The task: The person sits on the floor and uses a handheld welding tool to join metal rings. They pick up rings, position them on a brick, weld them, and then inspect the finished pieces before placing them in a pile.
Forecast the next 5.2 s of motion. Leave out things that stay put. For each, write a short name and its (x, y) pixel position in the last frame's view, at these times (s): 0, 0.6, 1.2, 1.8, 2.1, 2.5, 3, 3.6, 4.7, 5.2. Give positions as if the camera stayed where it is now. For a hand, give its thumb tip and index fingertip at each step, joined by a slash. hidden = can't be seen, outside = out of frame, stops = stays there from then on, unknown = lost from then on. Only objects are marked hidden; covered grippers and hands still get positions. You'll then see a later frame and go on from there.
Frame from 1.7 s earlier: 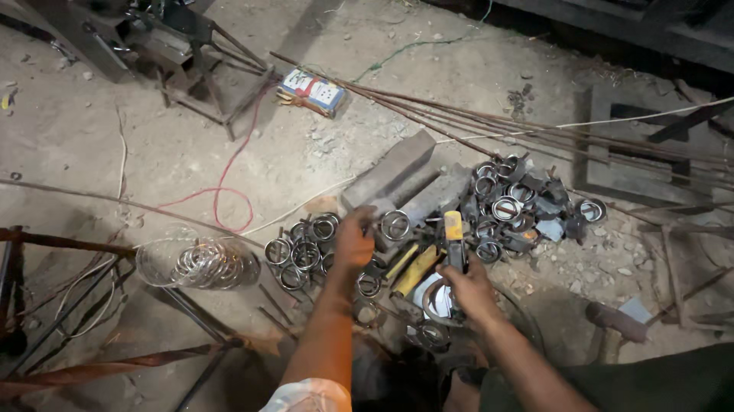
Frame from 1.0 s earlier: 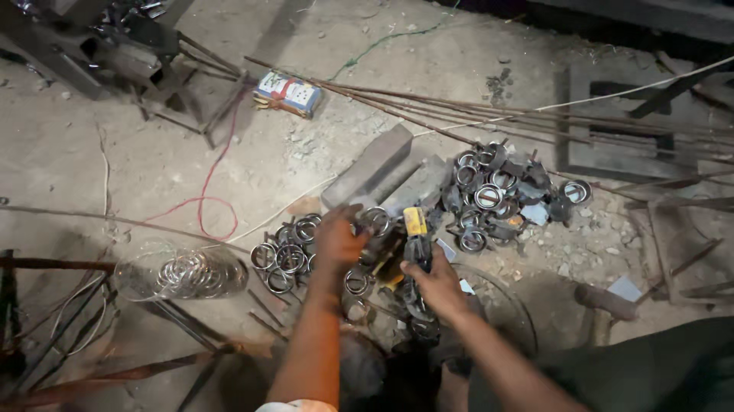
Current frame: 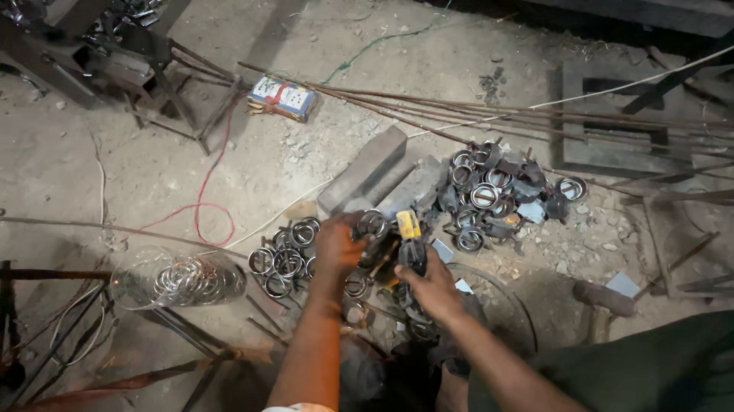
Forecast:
left hand: (371, 239)/(363, 214) (372, 238)/(363, 213) (370, 238)/(364, 212) (370, 240)/(361, 215) (369, 240)/(361, 213) (372, 238)/(362, 211) (369, 232)/(354, 210) (370, 238)/(361, 213) (368, 233)/(350, 212) (361, 227)/(351, 213)

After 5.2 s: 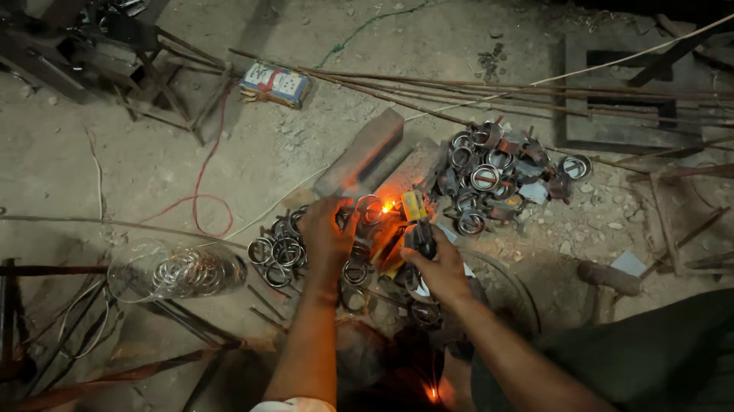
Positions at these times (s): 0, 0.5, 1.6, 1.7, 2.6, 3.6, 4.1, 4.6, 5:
yellow and black welding electrode holder: (419, 224) (411, 227) (435, 211) (434, 210) (425, 214) (431, 214) (452, 208) stops
metal ring assembly: (369, 209) (370, 209) (366, 212) (366, 211) (369, 213) (348, 250) hidden hidden hidden
left hand: (358, 216)/(348, 201) (366, 225)/(354, 212) (390, 221)/(378, 212) (386, 222)/(377, 212) (365, 225)/(360, 217) (345, 191)/(327, 168) (346, 264)/(335, 258) (373, 248)/(372, 243) (355, 202)/(356, 192)
right hand: (404, 253)/(418, 227) (401, 258)/(417, 231) (418, 236)/(433, 216) (419, 236)/(433, 217) (414, 243)/(415, 221) (421, 238)/(426, 224) (439, 225)/(444, 213) stops

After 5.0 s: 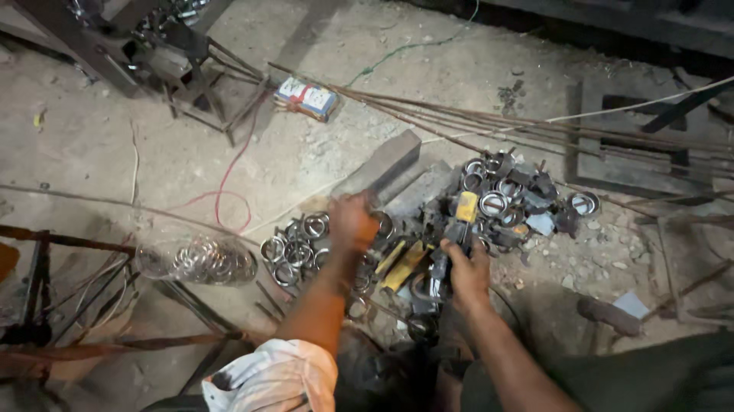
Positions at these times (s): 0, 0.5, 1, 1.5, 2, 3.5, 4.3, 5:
yellow and black welding electrode holder: (461, 225) (459, 224) (463, 225) (468, 228) (469, 229) (416, 238) stops
metal ring assembly: hidden hidden (385, 321) hidden hidden (375, 214) stops
left hand: (372, 213)/(374, 204) (365, 234)/(360, 219) (350, 291)/(338, 284) (393, 332)/(404, 322) (398, 328)/(401, 324) (375, 231)/(376, 186) (370, 225)/(371, 181) (374, 226)/(370, 186)
right hand: (447, 243)/(452, 234) (443, 246)/(450, 236) (447, 243)/(452, 232) (450, 243)/(457, 233) (452, 243)/(457, 234) (404, 260)/(415, 244) (398, 256)/(408, 244) (401, 253)/(409, 241)

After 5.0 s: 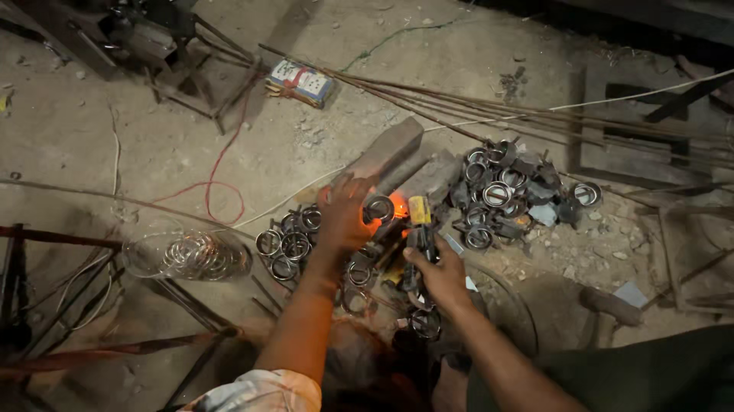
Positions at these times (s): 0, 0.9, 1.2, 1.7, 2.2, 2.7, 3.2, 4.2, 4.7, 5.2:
left hand: (377, 222)/(373, 179) (372, 223)/(370, 180) (375, 222)/(371, 180) (375, 224)/(371, 180) (376, 221)/(372, 182) (369, 211)/(361, 174) (367, 209)/(359, 171) stops

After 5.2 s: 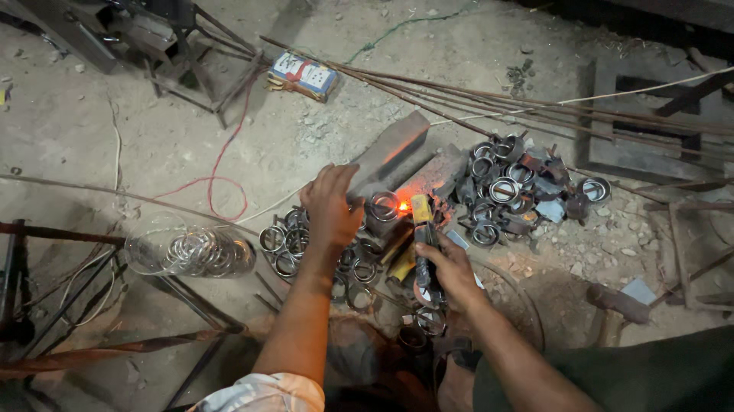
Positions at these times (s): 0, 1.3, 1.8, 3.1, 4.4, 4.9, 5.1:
yellow and black welding electrode holder: (424, 228) (422, 228) hidden (523, 263) (512, 273) stops
metal ring assembly: (383, 206) (383, 206) (383, 206) (383, 206) (383, 206) (371, 192) (367, 187)
left hand: (363, 203)/(355, 165) (362, 200)/(354, 165) (360, 196)/(352, 163) (347, 272)/(340, 222) (286, 293)/(276, 239) (367, 353)/(369, 297) (371, 358)/(371, 310)
right hand: (419, 246)/(416, 237) (409, 249)/(422, 228) (411, 243)/(433, 219) (505, 269)/(535, 273) (393, 214)/(392, 206) (373, 209)/(369, 190) (370, 205)/(362, 187)

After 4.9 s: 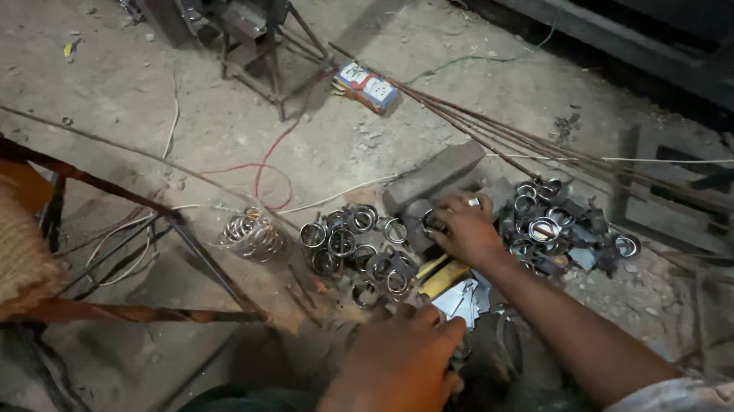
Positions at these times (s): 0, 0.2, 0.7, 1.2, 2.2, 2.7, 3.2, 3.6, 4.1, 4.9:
metal ring assembly: (435, 221) (432, 214) (412, 215) hidden hidden hidden hidden hidden hidden hidden
metal ring piece: hidden hidden hidden hidden (449, 345) (438, 310) (426, 280) (418, 281) (396, 285) (474, 291)
left hand: (452, 390)/(454, 331) (454, 396)/(453, 344) (457, 385)/(455, 351) (434, 372)/(436, 343) (353, 295)/(369, 273) (366, 283)/(372, 265) (375, 279)/(372, 265) (379, 280)/(373, 263) (376, 281)/(376, 254) (368, 278)/(366, 259)
right hand: (434, 237)/(433, 218) (431, 232)/(427, 213) (406, 224)/(409, 196) (431, 226)/(418, 207) (448, 340)/(448, 330) (428, 307)/(431, 302) (412, 280)/(415, 282) (412, 275)/(411, 281) (399, 276)/(395, 276) (463, 297)/(460, 285)

